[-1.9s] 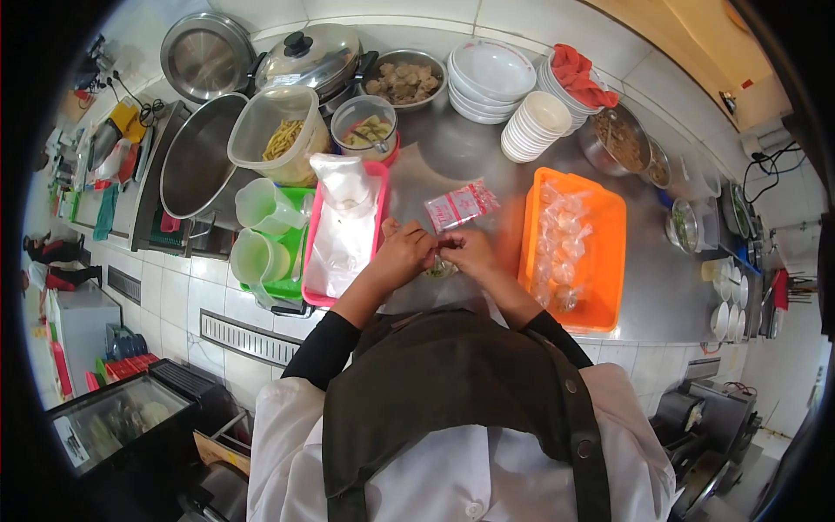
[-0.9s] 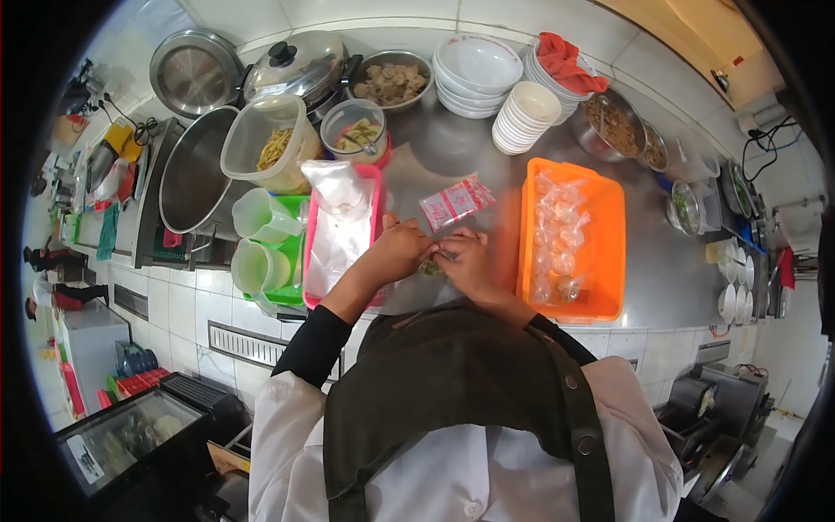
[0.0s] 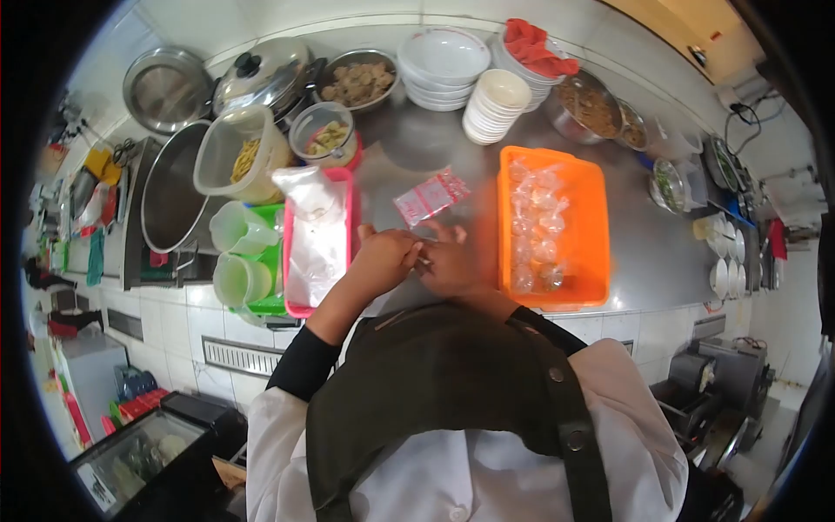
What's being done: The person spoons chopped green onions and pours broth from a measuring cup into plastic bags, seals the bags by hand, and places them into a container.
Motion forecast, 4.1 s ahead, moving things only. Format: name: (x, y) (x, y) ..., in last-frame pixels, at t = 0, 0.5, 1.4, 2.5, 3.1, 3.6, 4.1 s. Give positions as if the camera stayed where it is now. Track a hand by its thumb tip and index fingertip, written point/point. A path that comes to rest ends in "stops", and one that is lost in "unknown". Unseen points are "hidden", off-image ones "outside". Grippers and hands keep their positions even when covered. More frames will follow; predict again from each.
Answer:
small tied plastic bag of green onions: (420, 264) (458, 255) (573, 183) (567, 185) stops
pink printed packet of plastic bags: (432, 197) (432, 197) (432, 197) (432, 197) (432, 197) (421, 201) (474, 273)
left hand: (418, 247)/(411, 258) (472, 229)/(461, 242) (409, 254)/(404, 240) (337, 285)/(328, 277) (318, 299)/(315, 292) (384, 294)/(353, 249) (477, 291)/(480, 255)
right hand: (410, 257)/(404, 244) (464, 244)/(459, 228) (581, 170)/(583, 169) (535, 244)/(528, 244) (399, 260)/(398, 238) (437, 195)/(440, 188) (505, 284)/(503, 270)

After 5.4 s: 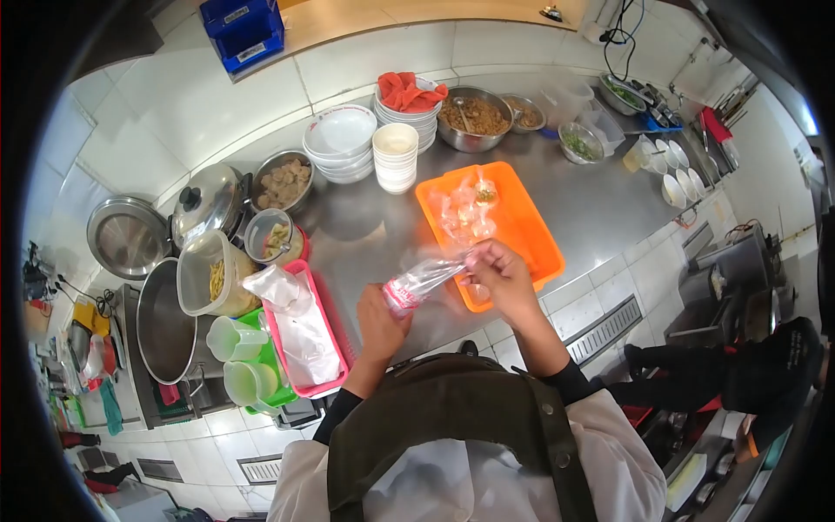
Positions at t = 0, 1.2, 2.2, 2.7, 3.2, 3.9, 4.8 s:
pink printed packet of plastic bags: (403, 294) (367, 298) stops
small clear plastic bag: (441, 271) (325, 352) (409, 346) (417, 306) (393, 296) (506, 267) (575, 179)
spare clear plastic bag: (446, 268) (397, 285) (408, 258) (408, 258) (408, 258) (408, 258) hidden
left hand: (408, 311)/(387, 288) (296, 359)/(301, 358) (404, 345)/(403, 340) (415, 315)/(400, 305) (365, 290)/(378, 291) (513, 279)/(511, 250) (585, 193)/(585, 184)
right hand: (471, 261)/(470, 259) (389, 241)/(389, 228) (429, 334)/(425, 333) (430, 308)/(439, 309) (410, 290)/(419, 293) (514, 276)/(515, 242) (585, 199)/(575, 193)

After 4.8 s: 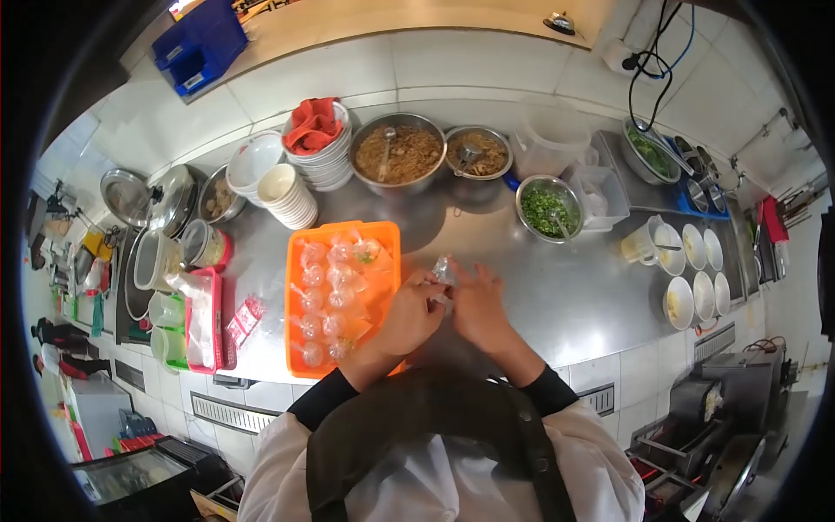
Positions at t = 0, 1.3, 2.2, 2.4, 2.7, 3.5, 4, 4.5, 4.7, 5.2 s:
small clear plastic bag: (444, 277) (489, 239) (504, 232) (502, 230) (496, 233) (437, 252) (309, 327) (284, 368) (265, 365) (365, 307)
small metal spoon: (561, 226) (557, 210) (514, 233) (512, 234) (532, 236) (559, 230) (559, 230) (559, 230) (559, 230) (562, 224)
left hand: (439, 304)/(447, 290) (481, 241)/(486, 232) (506, 245)/(507, 221) (505, 242)/(505, 218) (495, 241)/(493, 223) (419, 267)/(432, 236) (308, 350)/(302, 323) (281, 372)/(278, 350) (261, 378)/(255, 353) (352, 327)/(351, 294)
right hand: (455, 306)/(446, 294) (562, 220)/(565, 222) (526, 250)/(524, 237) (529, 253)/(524, 239) (544, 251)/(540, 244) (442, 256)/(457, 244) (338, 334)/(327, 328) (297, 374)/(283, 367) (332, 358)/(319, 342) (571, 228)/(578, 223)

